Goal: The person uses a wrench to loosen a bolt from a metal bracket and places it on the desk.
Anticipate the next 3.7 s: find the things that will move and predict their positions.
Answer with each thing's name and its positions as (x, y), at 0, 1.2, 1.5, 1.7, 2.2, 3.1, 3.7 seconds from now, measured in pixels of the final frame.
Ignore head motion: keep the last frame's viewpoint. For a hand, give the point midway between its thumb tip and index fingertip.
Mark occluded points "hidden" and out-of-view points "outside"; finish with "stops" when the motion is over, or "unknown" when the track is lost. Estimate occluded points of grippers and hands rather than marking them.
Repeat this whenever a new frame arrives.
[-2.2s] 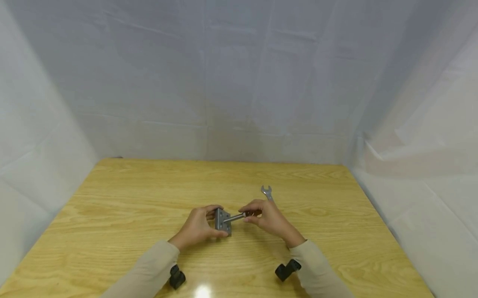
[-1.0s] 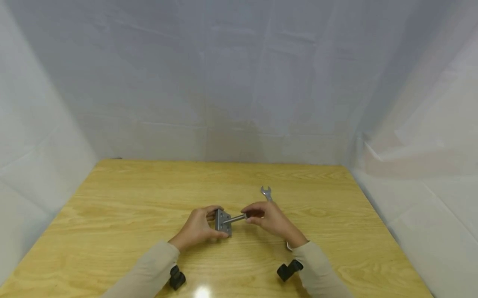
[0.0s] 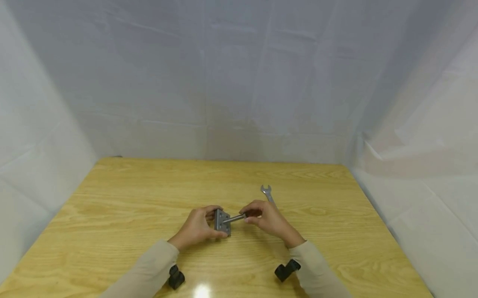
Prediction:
silver steel bolt: (235, 219) (235, 219) (235, 218) (235, 217) (246, 213) stops
right hand: (236, 214) (235, 215) (235, 214) (236, 212) (246, 209) (249, 215) (248, 216)

